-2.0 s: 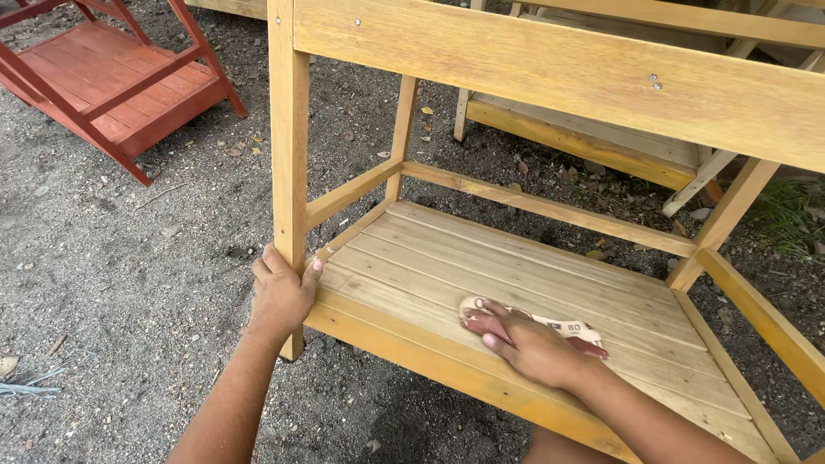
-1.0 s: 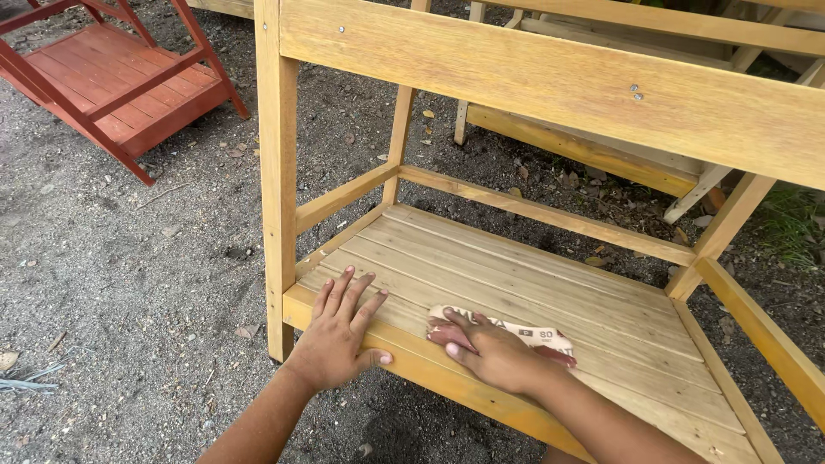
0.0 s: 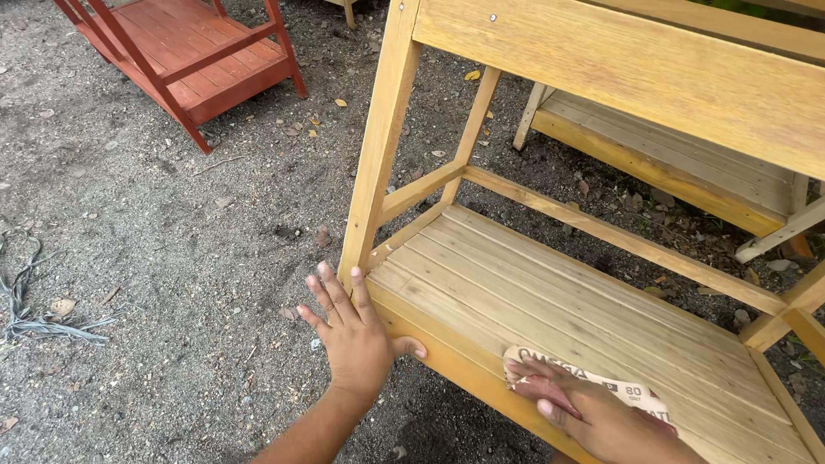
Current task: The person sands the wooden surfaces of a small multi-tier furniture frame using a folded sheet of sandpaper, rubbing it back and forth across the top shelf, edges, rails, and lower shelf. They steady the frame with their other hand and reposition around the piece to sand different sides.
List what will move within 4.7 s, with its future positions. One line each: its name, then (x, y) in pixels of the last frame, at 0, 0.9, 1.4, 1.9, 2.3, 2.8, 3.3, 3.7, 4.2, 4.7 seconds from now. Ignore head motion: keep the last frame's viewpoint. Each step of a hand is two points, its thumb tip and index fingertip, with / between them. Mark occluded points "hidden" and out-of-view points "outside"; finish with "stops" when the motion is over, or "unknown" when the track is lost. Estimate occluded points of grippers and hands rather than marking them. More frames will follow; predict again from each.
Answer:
folded sheet of sandpaper: (586, 391) (457, 294) (434, 254) (494, 339) outside (565, 383) (448, 321) outside (472, 351) (435, 320)
left hand: (428, 347)/(352, 267) (431, 353)/(344, 264) (423, 347)/(337, 258) (418, 330)/(336, 252) (390, 252)/(360, 245) (392, 241)/(365, 235) (391, 241)/(359, 243) (387, 234)/(361, 226) (388, 240)/(362, 235) (401, 247)/(378, 237)
right hand: (533, 400)/(506, 384) (408, 304)/(397, 287) (354, 249)/(356, 244) (445, 363)/(431, 333) outside/(656, 457) (500, 394)/(498, 360) (398, 339)/(403, 319) (588, 463)/(582, 423) (427, 381)/(411, 343) (399, 346)/(386, 297)

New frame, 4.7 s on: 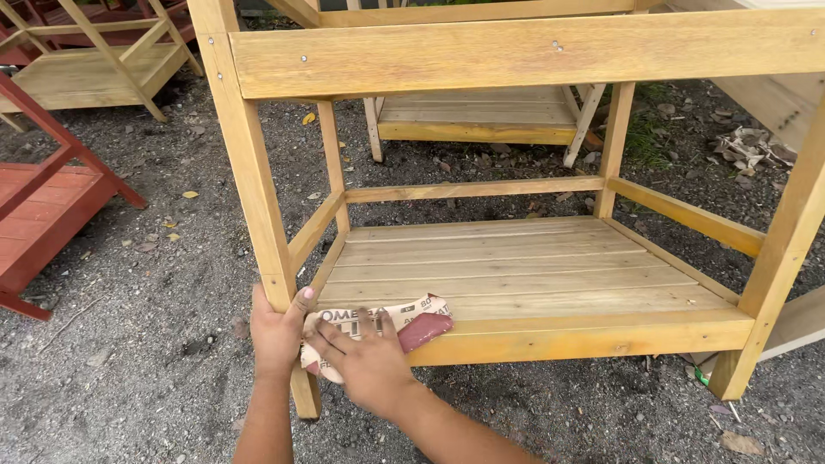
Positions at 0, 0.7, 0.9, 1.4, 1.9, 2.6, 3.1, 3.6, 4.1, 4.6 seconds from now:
folded sheet of sandpaper: (376, 331) (383, 320) (438, 313) (486, 325) (640, 311) (440, 253) (600, 293) (343, 277) (423, 266) (406, 244)
left hand: (312, 287)/(286, 291) (314, 286)/(288, 291) (314, 286)/(287, 290) (315, 283)/(287, 291) (305, 282)/(269, 287) (479, 300)/(493, 258) (644, 338)/(647, 312) (408, 279)/(401, 261) (493, 260)/(485, 248) (461, 247)/(457, 243)
right hand: (357, 374)/(322, 338) (343, 358)/(338, 337) (407, 347)/(399, 322) (447, 368)/(413, 342) (582, 344)/(562, 320) (698, 260)/(732, 230) (715, 277)/(717, 284) (643, 338)/(638, 302) (642, 344)/(640, 295) (642, 352)/(639, 304)

